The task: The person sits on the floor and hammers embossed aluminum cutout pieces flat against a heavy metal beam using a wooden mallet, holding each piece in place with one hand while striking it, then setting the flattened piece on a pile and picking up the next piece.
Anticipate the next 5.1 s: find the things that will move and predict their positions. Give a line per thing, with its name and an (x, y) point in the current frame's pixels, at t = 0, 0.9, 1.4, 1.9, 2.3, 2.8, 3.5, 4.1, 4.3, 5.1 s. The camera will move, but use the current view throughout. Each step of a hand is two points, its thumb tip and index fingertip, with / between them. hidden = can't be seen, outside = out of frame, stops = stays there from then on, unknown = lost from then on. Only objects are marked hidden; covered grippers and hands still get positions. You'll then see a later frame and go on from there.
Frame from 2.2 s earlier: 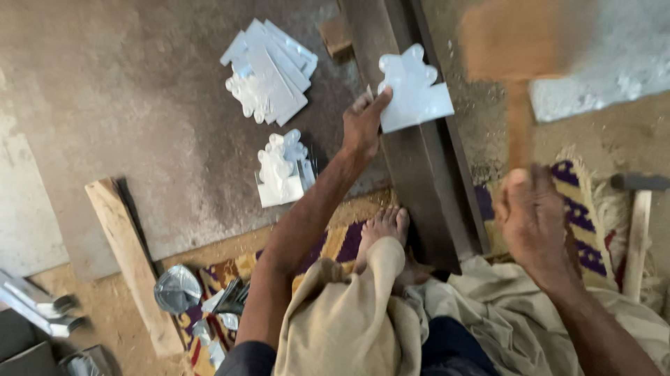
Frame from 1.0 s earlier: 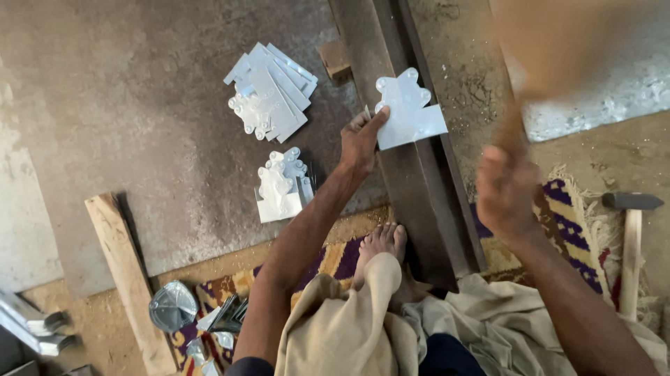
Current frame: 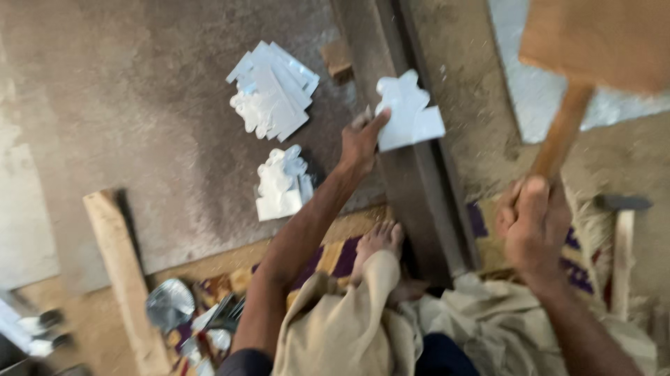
wooden mallet: (581, 73) (520, 214) (518, 216) (522, 213) (530, 216) (528, 216) (518, 218) (536, 194) (499, 164) (527, 73)
embossed aluminum cutout: (406, 113) (407, 174) (304, 185) (282, 192) stops
embossed aluminum cutout: (268, 106) (268, 106) (268, 106) (268, 106) (270, 106) (302, 112) (307, 100) (378, 129) stops
left hand: (386, 114)/(386, 119) (357, 166)/(366, 165) (269, 181)/(275, 176) (273, 148)/(249, 117) (297, 117)/(237, 83) (301, 143)/(302, 84) (298, 87)/(298, 79) (377, 123)/(377, 107) stops
right hand: (522, 180)/(507, 196) (501, 277)/(508, 294) (493, 260)/(496, 277) (501, 256)/(500, 278) (505, 258)/(509, 273) (504, 256)/(509, 274) (493, 258)/(500, 277) (516, 257)/(519, 272) (487, 226)/(490, 242) (500, 164)/(480, 187)

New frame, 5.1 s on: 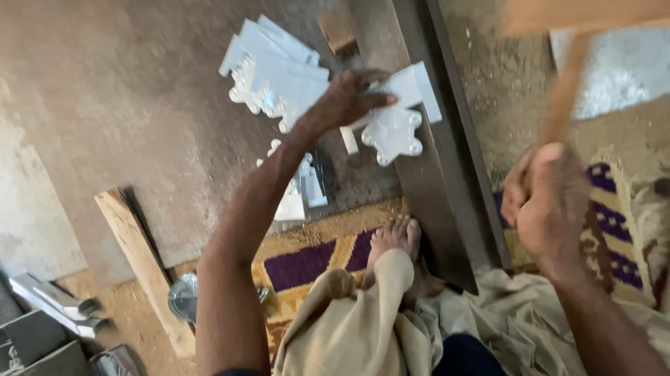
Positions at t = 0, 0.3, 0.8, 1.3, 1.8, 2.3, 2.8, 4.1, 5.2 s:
wooden mallet: (581, 37) (542, 31) (507, 54) (472, 95) (516, 75) (483, 115) (534, 71) outside (464, 84)
embossed aluminum cutout: (393, 115) (395, 116) (398, 111) (396, 111) (391, 111) (376, 68) (379, 76) stops
left hand: (390, 95)/(391, 76) (395, 102)/(393, 81) (399, 99)/(396, 88) (401, 97)/(394, 84) (390, 100)/(379, 89) (377, 80)/(388, 78) (386, 91)/(384, 83) (384, 95)/(386, 90) (384, 99)/(381, 99)
right hand: (536, 155)/(510, 179) (536, 136)/(512, 162) (526, 130)/(503, 162) (503, 169)/(511, 176) (505, 148)/(492, 178) (484, 185)/(487, 206) (531, 180)/(508, 202) (565, 158)/(536, 176) (495, 140)/(486, 175)

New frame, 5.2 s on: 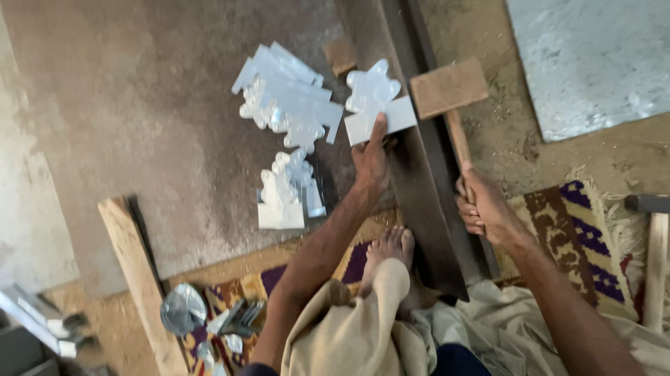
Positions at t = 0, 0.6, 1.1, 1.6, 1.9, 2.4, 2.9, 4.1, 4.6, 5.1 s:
wooden mallet: (452, 109) (447, 119) (492, 119) (498, 104) (505, 80) (574, 37) (555, 21) (631, 109) (540, 118) (444, 122)
embossed aluminum cutout: (376, 103) (374, 108) (406, 106) (413, 108) (414, 107) (414, 107) (415, 106) (415, 107) (415, 107) (409, 107)
left hand: (380, 122)/(377, 123) (351, 148)/(372, 142) (377, 104)/(383, 103) (384, 110)/(387, 108) (386, 108)/(388, 107) (386, 110)/(389, 110) (389, 109)/(388, 117) stops
right hand: (481, 159)/(475, 191) (461, 176)/(461, 205) (486, 192)/(487, 209) (494, 180)/(487, 204) (498, 170)/(490, 192) (537, 168)/(517, 179) (508, 143)/(499, 157) (562, 222)/(533, 216) (504, 204)/(498, 200) (488, 188)/(488, 193)

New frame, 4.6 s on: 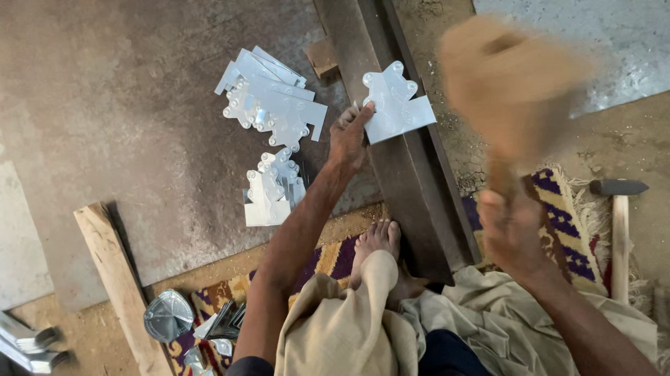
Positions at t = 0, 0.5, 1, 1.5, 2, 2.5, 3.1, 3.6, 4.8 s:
wooden mallet: (511, 110) (424, 118) (469, 70) (523, 79) (517, 171) (512, 199) (511, 201) (526, 178) (562, 78)
embossed aluminum cutout: (396, 104) (389, 105) (394, 104) (401, 123) (333, 165) (271, 185) stops
embossed aluminum cutout: (291, 119) (291, 119) (291, 119) (291, 119) (291, 119) (291, 119) (291, 124) (370, 131) (369, 133)
left hand: (370, 107)/(368, 113) (372, 105)/(372, 112) (373, 108)/(374, 109) (378, 127)/(380, 132) (299, 163)/(315, 172) (276, 162)/(261, 135) (296, 124)/(300, 104) (374, 121)/(372, 101) (370, 122)/(370, 110)
right hand: (483, 191)/(477, 189) (467, 179)/(468, 184) (479, 171)/(479, 183) (485, 176)/(481, 173) (509, 225)/(509, 244) (489, 247)/(492, 266) (487, 247)/(488, 266) (506, 242)/(508, 253) (494, 160)/(474, 180)

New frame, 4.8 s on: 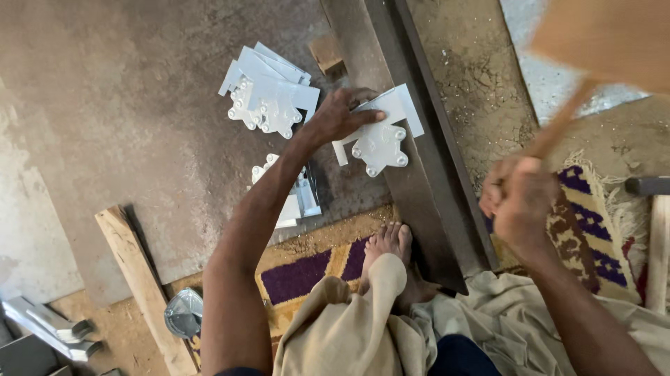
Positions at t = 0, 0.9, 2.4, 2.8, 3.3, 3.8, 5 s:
wooden mallet: (597, 68) (473, 77) (591, 44) (565, 48) (449, 99) (437, 94) (445, 106)
embossed aluminum cutout: (378, 131) (384, 127) (369, 100) (371, 101) stops
left hand: (381, 116)/(380, 103) (388, 115)/(381, 111) (378, 114)/(374, 110) (377, 117)/(377, 112) (379, 115)/(381, 113) (379, 111)/(380, 111) (373, 125)/(378, 125)
right hand: (513, 161)/(492, 181) (490, 154)/(479, 182) (557, 179)/(521, 197) (528, 155)/(498, 190) (489, 152)/(477, 185) (474, 166)/(475, 161) (469, 164)/(465, 196)

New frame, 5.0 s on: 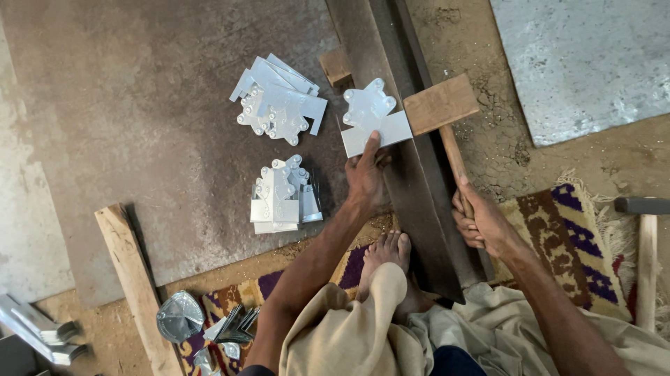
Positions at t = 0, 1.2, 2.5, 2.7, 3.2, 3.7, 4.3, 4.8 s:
wooden mallet: (445, 123) (492, 118) (448, 78) (470, 94) (632, 99) (545, 120) (486, 77) (605, 72)
embossed aluminum cutout: (373, 119) (406, 114) (409, 113) (409, 111) (410, 111) (410, 111) (413, 112) (414, 118)
left hand: (375, 138)/(380, 139) (380, 114)/(383, 117) (385, 113)/(383, 119) (383, 110)/(383, 114) (383, 111)/(383, 115) (384, 111)/(384, 117) (383, 110)/(385, 112) (388, 118)/(388, 123)
right hand: (466, 179)/(462, 210) (492, 192)/(484, 215) (459, 154)/(459, 163) (475, 171)/(476, 188) (556, 226)/(529, 224) (500, 213)/(493, 210) (494, 183)/(493, 211) (535, 177)/(509, 181)

